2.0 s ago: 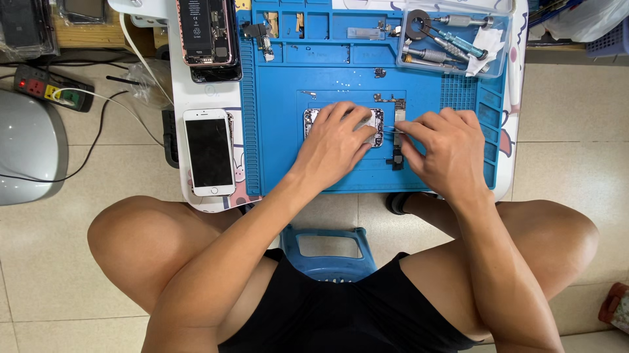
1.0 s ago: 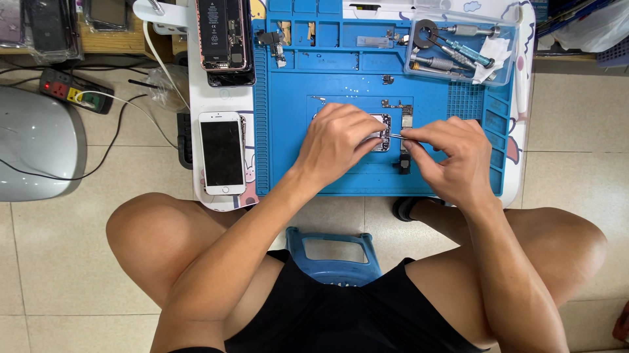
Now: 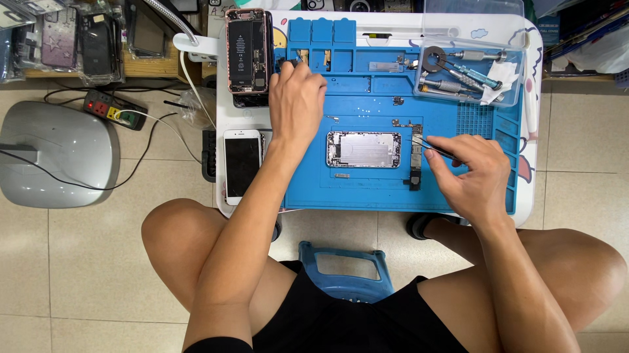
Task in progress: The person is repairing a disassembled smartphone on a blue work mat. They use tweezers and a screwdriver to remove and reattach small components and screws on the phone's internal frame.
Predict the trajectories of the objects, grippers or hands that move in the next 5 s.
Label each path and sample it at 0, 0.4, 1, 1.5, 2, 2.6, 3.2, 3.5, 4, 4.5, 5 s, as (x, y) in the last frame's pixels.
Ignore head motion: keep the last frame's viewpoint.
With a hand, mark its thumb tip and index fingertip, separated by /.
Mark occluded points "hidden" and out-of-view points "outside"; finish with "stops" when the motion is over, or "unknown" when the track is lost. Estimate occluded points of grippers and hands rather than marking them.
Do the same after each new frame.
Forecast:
metal tweezers: (439, 150) (439, 149) (437, 145) (420, 148) (418, 148) (419, 147) (425, 146) (437, 138) (440, 139) (455, 140) (464, 142)
left hand: (326, 88)/(323, 83) (297, 88)/(309, 90) (377, 166)/(378, 146) (381, 163)/(381, 152) (379, 163)/(381, 152) (382, 160)/(380, 145) (384, 141)/(386, 138) (327, 87)/(327, 90) (310, 88)/(312, 88) (331, 99)/(329, 101) (338, 138)/(335, 139)
right hand: (429, 150)/(427, 141) (427, 150)/(426, 141) (426, 142)/(428, 137) (415, 150)/(417, 145) (415, 150)/(415, 144) (411, 145)/(408, 145) (413, 140)/(407, 134) (428, 135)/(424, 128) (431, 136)/(429, 130) (447, 136)/(444, 127) (460, 144)/(465, 134)

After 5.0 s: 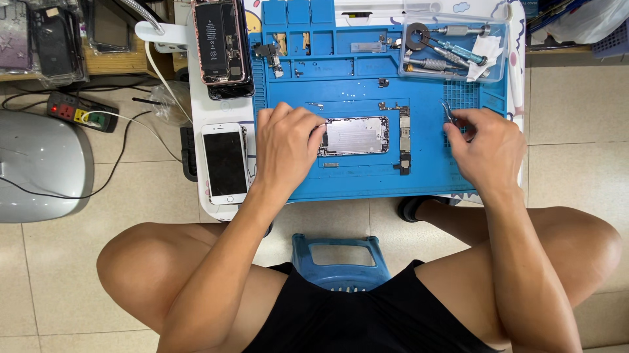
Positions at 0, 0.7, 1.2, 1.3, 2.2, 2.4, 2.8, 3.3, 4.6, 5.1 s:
metal tweezers: (453, 122) (442, 126) (437, 122) hidden hidden hidden hidden hidden hidden hidden
left hand: (325, 126)/(322, 127) (330, 153)/(327, 116) (330, 154)/(327, 112) (331, 154)/(328, 114) (322, 142)/(327, 123) (321, 139)/(326, 128) (312, 141)/(324, 133) (315, 144)/(324, 130) (323, 140)/(325, 125) (340, 145)/(343, 118)
right hand: (449, 124)/(453, 113) (438, 133)/(445, 118) (438, 124)/(448, 111) (428, 118)/(431, 112) (392, 119)/(389, 116) (392, 122)/(390, 122) (393, 129)/(389, 127) (394, 128)/(390, 127) (391, 117)/(388, 118) (393, 126)/(390, 125)

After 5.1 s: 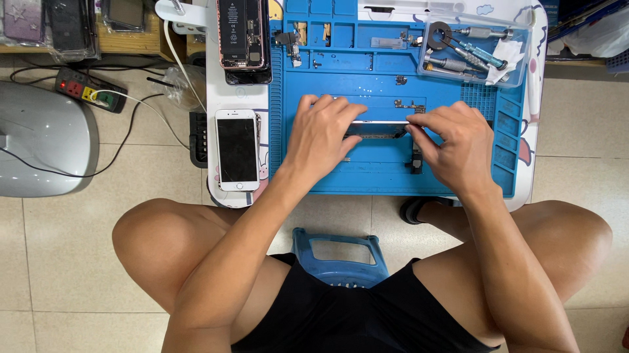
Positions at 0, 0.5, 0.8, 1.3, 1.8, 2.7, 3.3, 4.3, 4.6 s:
blue-handled precision screwdriver: (483, 54) (483, 54) (483, 54) (485, 56) (490, 57) (575, 61) (554, 60) (523, 105) (450, 119)
crumpled white tissue: (505, 60) (505, 60) (505, 60) (505, 60) (505, 60) (505, 60) (521, 45) (510, 51) (510, 51)
left hand: (356, 139)/(362, 112) (364, 140)/(369, 125) (368, 138)/(362, 131) (377, 137)/(364, 127) (375, 135)/(359, 128) (373, 134)/(359, 126) stops
right hand: (411, 123)/(409, 122) (449, 90)/(446, 89) (491, 57)/(491, 52) (493, 58)/(496, 58) (498, 59)/(498, 57) (560, 53)/(551, 59) (536, 54)/(544, 67) (527, 97)/(515, 94) (442, 105)/(442, 123)

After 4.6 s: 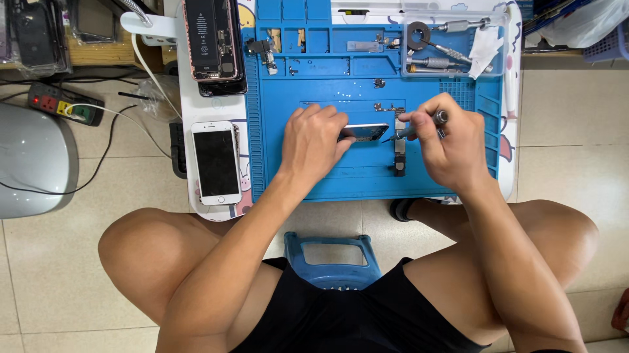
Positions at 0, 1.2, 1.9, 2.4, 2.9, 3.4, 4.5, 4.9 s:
blue-handled precision screwdriver: (423, 126) (388, 131) (387, 131) (384, 130) (379, 130) (374, 131) (378, 131) (381, 132)
right hand: (415, 111)/(417, 128) (372, 123)/(380, 130) (372, 126)/(380, 131) (371, 125)/(376, 119) (370, 118)/(366, 111) (367, 127)/(358, 113) (369, 122)/(366, 112) (369, 122)/(369, 113)

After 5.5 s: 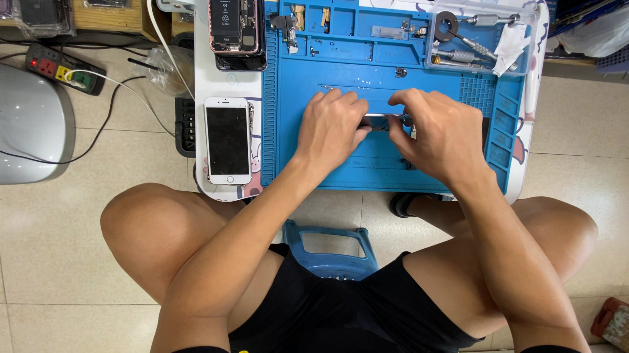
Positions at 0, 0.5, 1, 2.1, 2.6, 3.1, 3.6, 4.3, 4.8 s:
blue-handled precision screwdriver: (406, 121) (412, 123) (407, 132) (401, 137) (409, 132) (408, 127) (401, 126) (388, 120) (395, 120)
right hand: (392, 112)/(392, 102) (397, 120)/(400, 106) (389, 130)/(397, 128) (388, 133)/(395, 134) (396, 129)/(405, 129) (391, 119)/(398, 117) (387, 120)/(392, 118) (379, 108)/(374, 100) (388, 107)/(384, 98)

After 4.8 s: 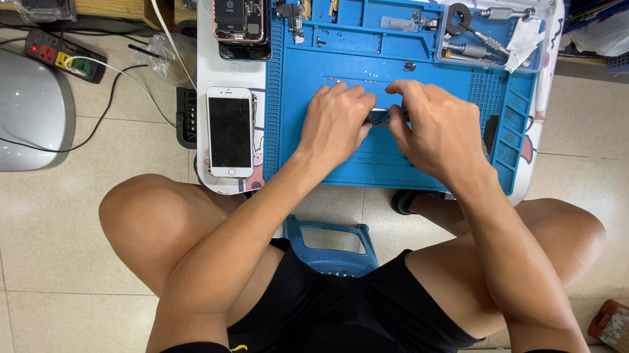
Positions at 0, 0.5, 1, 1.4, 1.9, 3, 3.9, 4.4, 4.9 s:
blue-handled precision screwdriver: (403, 115) (402, 115) (398, 113) (400, 116) (401, 116) (412, 124) (413, 126) (410, 131) (412, 133)
left hand: (363, 125)/(369, 111) (362, 122)/(370, 110) (362, 123)/(370, 108) (362, 123)/(371, 109) (362, 123)/(370, 109) (364, 123)/(371, 112) (364, 123)/(371, 111) (375, 126)/(368, 112) (375, 129)/(366, 113)
right hand: (397, 101)/(393, 92) (392, 102)/(391, 96) (390, 101)/(389, 97) (391, 107)/(390, 97) (391, 108)/(390, 97) (397, 123)/(403, 111) (400, 125)/(404, 114) (399, 133)/(402, 124) (400, 134)/(404, 125)

